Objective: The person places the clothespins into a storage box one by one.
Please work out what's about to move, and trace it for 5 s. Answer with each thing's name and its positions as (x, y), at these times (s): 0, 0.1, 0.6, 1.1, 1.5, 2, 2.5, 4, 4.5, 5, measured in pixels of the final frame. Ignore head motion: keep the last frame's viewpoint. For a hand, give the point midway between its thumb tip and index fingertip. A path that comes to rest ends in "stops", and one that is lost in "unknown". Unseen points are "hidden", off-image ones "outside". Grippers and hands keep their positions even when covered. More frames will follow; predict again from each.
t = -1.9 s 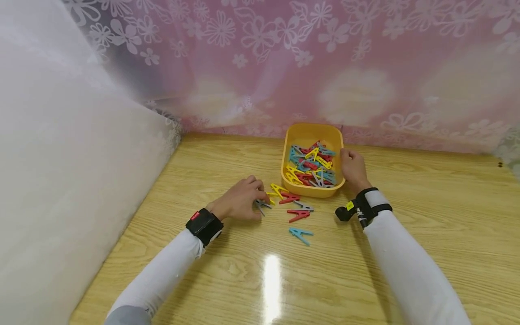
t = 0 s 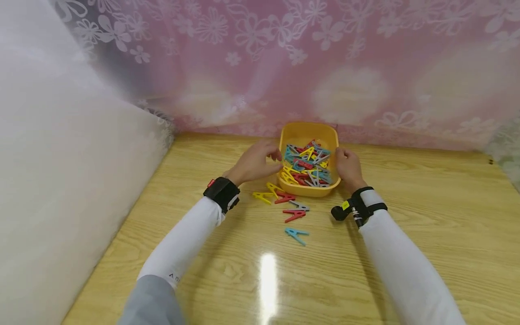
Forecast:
yellow clothespin: (264, 197) (264, 197) (264, 197) (263, 191) (270, 158) (307, 153) stops
light blue clothespin: (296, 234) (296, 234) (296, 234) (296, 234) (296, 234) (296, 234) (296, 234) (300, 231) (302, 173) hidden
left hand: (285, 165) (279, 172) (272, 199) (270, 194) (281, 161) (308, 151) (294, 163) (309, 233) (316, 178) (318, 151)

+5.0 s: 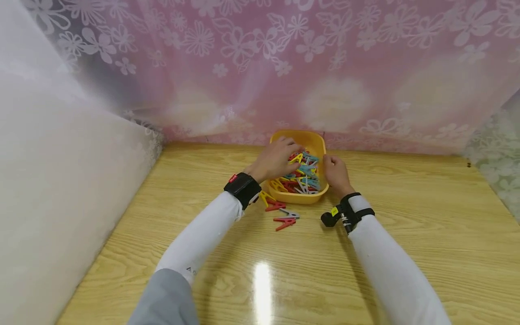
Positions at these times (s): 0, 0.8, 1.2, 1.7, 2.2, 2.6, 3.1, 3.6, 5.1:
red clothespin: (285, 223) (285, 223) (285, 223) (287, 218) (304, 160) (297, 159) stops
gray clothespin: (290, 215) (290, 215) (290, 215) (290, 215) (290, 215) (290, 215) (290, 215) (290, 215) (287, 199)
left hand: (305, 159) (280, 218) (278, 228) (280, 222) (301, 167) (298, 161) (285, 180) (282, 217) (282, 201)

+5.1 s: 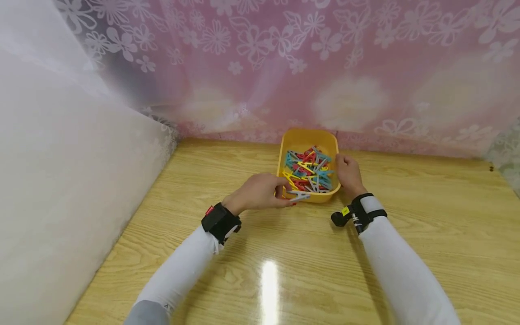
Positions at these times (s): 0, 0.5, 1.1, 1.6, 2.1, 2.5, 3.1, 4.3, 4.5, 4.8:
gray clothespin: (299, 196) (310, 160) hidden hidden hidden hidden hidden hidden hidden hidden
red clothespin: (292, 203) (292, 203) (292, 203) (292, 203) (286, 203) (287, 203) (287, 206) (295, 146) stops
left hand: (294, 198) (309, 155) (282, 172) (277, 203) (281, 202) (282, 201) (282, 208) (299, 155) (290, 160) (277, 182)

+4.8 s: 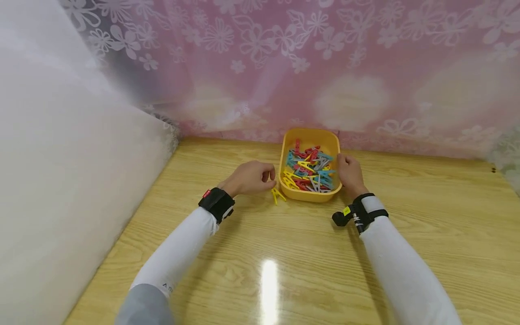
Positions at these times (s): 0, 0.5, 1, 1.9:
yellow clothespin: (278, 195) (278, 197) (277, 199) (295, 159)
left hand: (278, 182) (282, 199) (283, 201) (300, 164)

